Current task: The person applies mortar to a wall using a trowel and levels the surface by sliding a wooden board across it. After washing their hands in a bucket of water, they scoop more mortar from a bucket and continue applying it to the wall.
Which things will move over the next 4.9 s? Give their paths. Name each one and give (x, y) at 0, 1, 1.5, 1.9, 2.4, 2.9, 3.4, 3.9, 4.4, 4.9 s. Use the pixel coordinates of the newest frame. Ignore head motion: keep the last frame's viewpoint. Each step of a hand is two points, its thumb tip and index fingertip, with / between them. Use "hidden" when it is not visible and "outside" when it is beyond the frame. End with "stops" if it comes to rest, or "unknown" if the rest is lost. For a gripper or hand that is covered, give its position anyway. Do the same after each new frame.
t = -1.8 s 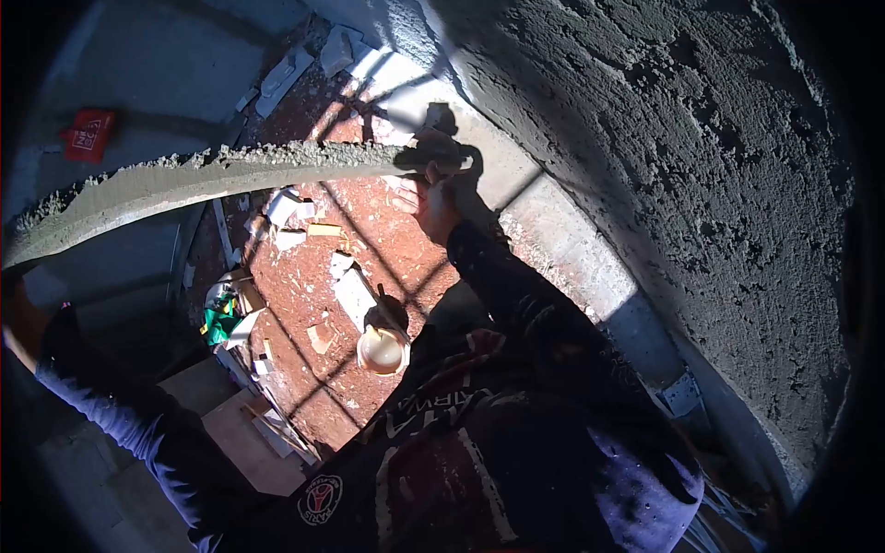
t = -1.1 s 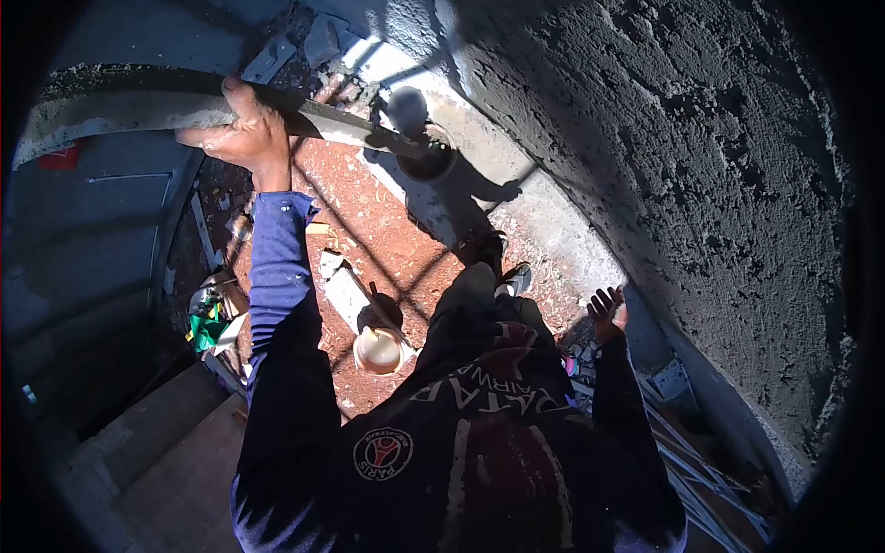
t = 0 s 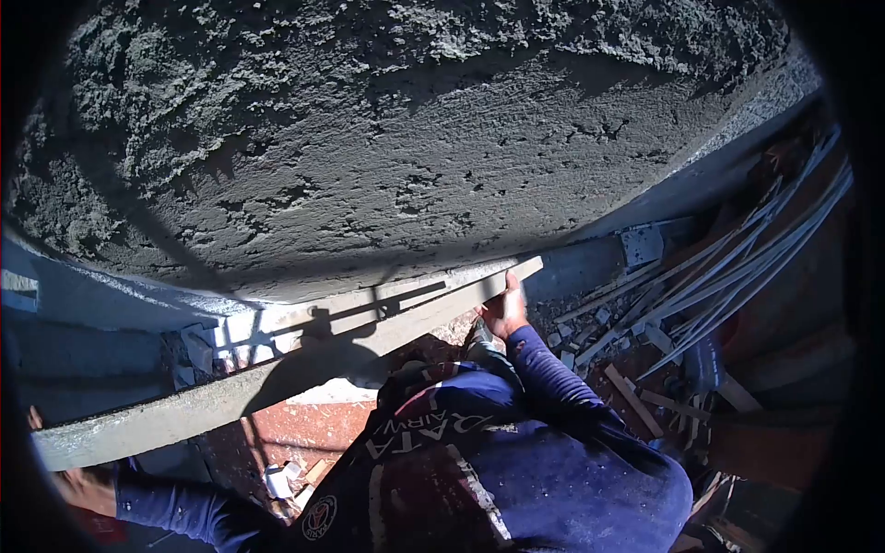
long wooden screed board: (297, 371) (309, 179) (330, 119) (428, 82) (446, 56) (369, 68) (341, 140) (375, 113) (382, 123) (390, 209)
right hand: (509, 272)/(486, 280) (699, 130)/(702, 124) (707, 99)/(708, 99) (712, 95)/(717, 97) (740, 87)/(733, 82) (765, 87)/(754, 72) (705, 100)/(702, 96) (698, 97)/(701, 103) (753, 113)/(762, 111) (646, 165)/(653, 171)

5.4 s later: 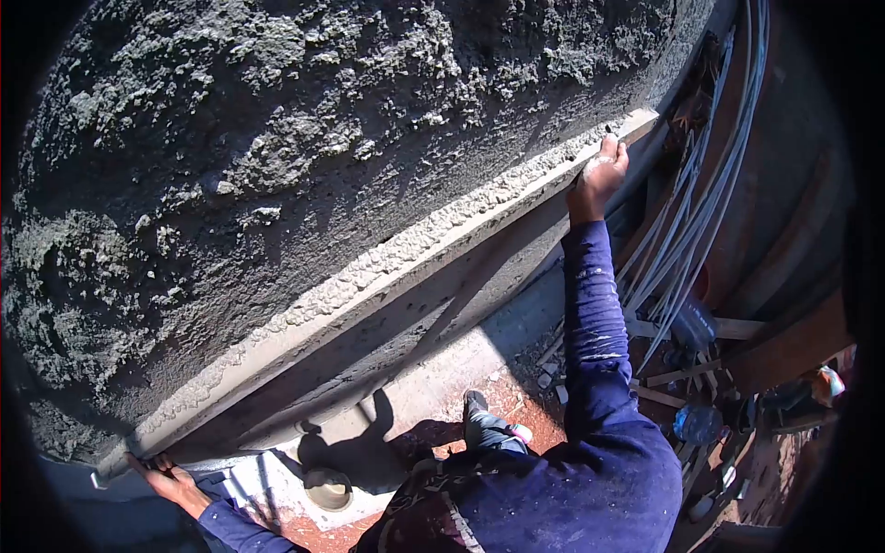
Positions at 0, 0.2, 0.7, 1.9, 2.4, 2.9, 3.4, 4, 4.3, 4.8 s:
long wooden screed board: (387, 276) (351, 238) (298, 394) outside outside outside (301, 516) (232, 362) (235, 336) (202, 365)
left hand: (129, 455)/(129, 442) (101, 437)/(110, 425) (163, 488)/(175, 485) unknown
right hand: (612, 139)/(618, 140) (659, 81)/(645, 76) (649, 141)/(639, 144) (348, 463)/(359, 461) (455, 381)/(463, 380) (368, 473)/(386, 484) (522, 343)/(502, 344) (604, 119)/(602, 121) (590, 148)/(613, 121) (586, 137)/(590, 116)

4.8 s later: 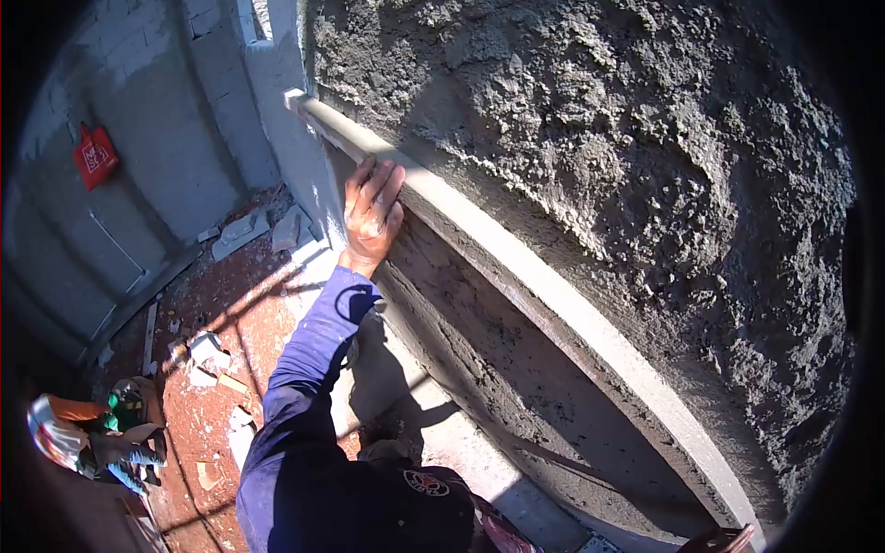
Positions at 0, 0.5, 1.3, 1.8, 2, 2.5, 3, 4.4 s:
long wooden screed board: (546, 294) (494, 208) (661, 353) (730, 333) (702, 367) (797, 421) (733, 383) (745, 381)
left hand: (390, 201)/(401, 171) (335, 122)/(335, 92) (352, 120)/(346, 93) (359, 68)/(359, 35) (337, 82)/(328, 54) (401, 60)/(400, 21) (455, 130)/(478, 90) (406, 110)/(425, 71)
right hand: (736, 525)/(752, 520) (732, 492)/(762, 489) (749, 506)/(766, 500) unknown

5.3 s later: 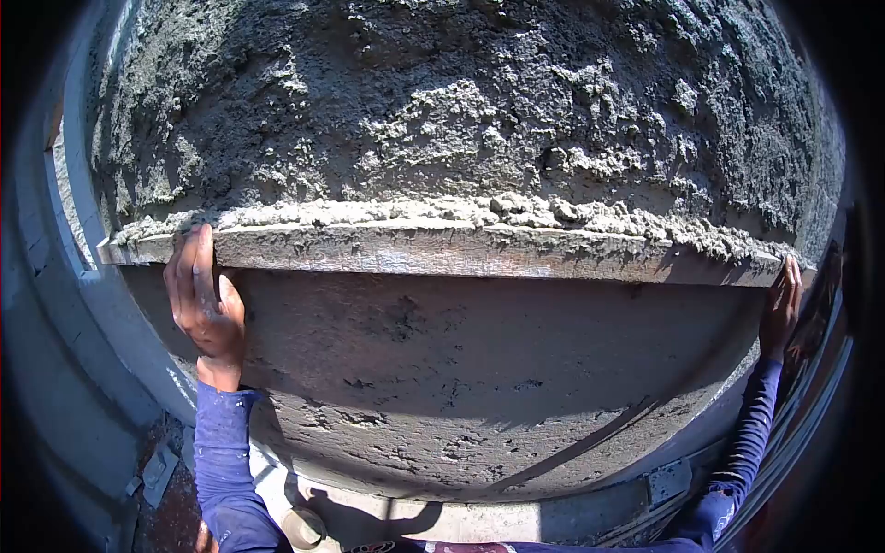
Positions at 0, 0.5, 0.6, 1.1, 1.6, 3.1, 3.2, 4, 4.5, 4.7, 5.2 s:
long wooden screed board: (449, 246) (587, 266) (587, 258) (510, 240) (424, 156) outside outside (124, 451) (131, 441) (129, 469) (227, 547)
left hand: (213, 277)/(207, 226) (174, 284)/(162, 256) (199, 281)/(191, 247) (153, 277)/(143, 246) (159, 231)/(154, 184) unknown
right hand: (775, 282)/(788, 258) (747, 286)/(767, 259) (766, 284)/(782, 260) (737, 264)/(760, 231) (783, 227)/(792, 198) outside/(372, 548) outside/(313, 549) outside outside outside outside

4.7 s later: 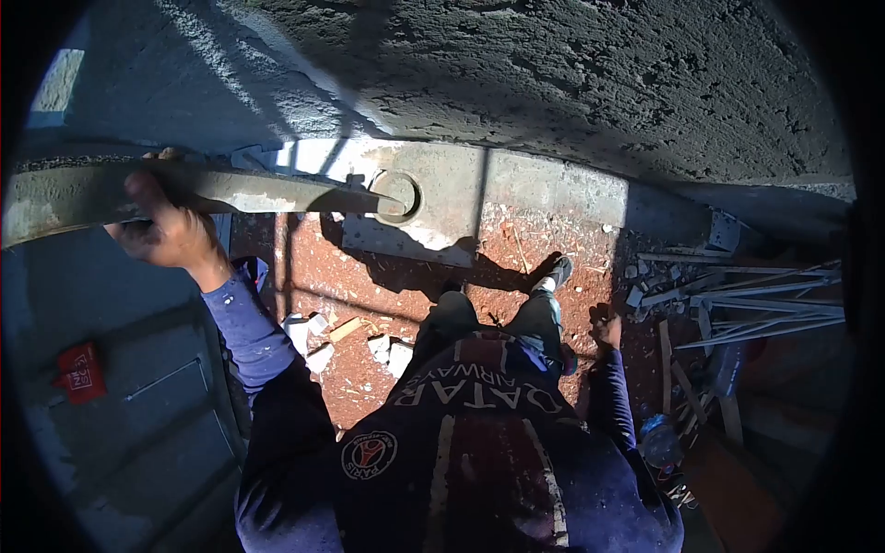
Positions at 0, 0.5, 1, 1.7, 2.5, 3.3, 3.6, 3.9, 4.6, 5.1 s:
long wooden screed board: (187, 189) (707, 155) hidden hidden hidden hidden hidden hidden hidden hidden
right hand: (590, 309)/(595, 306) (640, 245)/(677, 196) (785, 176)/(810, 181) unknown

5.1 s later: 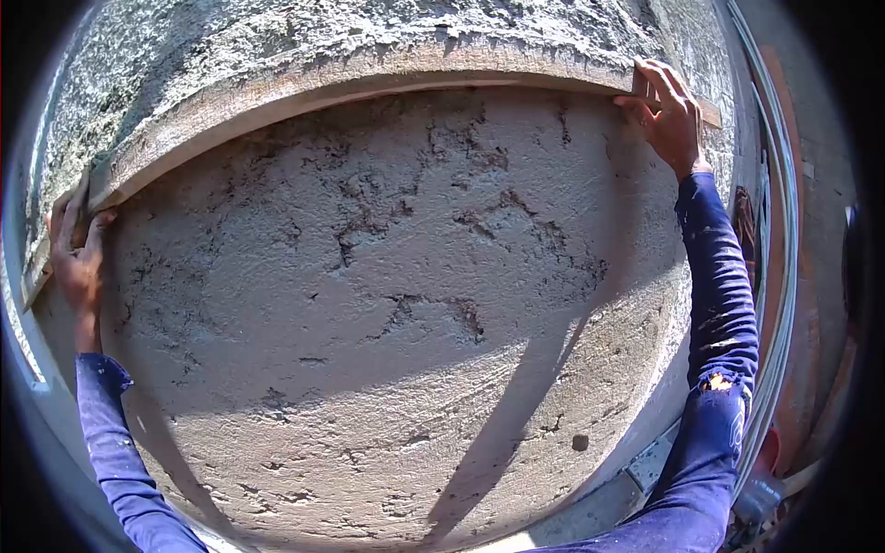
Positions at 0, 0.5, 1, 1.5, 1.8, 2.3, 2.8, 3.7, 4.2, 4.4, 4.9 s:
long wooden screed board: (359, 76) (249, 168) (155, 149) (126, 133) (160, 161) (140, 135) (224, 41) (202, 4) (85, 431) (163, 540) hidden
left hand: (91, 222)/(81, 181) (105, 279)/(82, 241) (64, 257)/(50, 227) (67, 205)/(52, 175) (94, 243)/(73, 214) (61, 226)/(50, 199) (53, 175)/(50, 143) unknown
right hand: (623, 96)/(638, 65) (628, 125)/(635, 91) (593, 78)/(604, 50) (579, 52)/(588, 29) (613, 93)/(624, 66) (573, 55)/(582, 29) outside outside (589, 370)/(619, 322) (504, 502)/(524, 487) outside

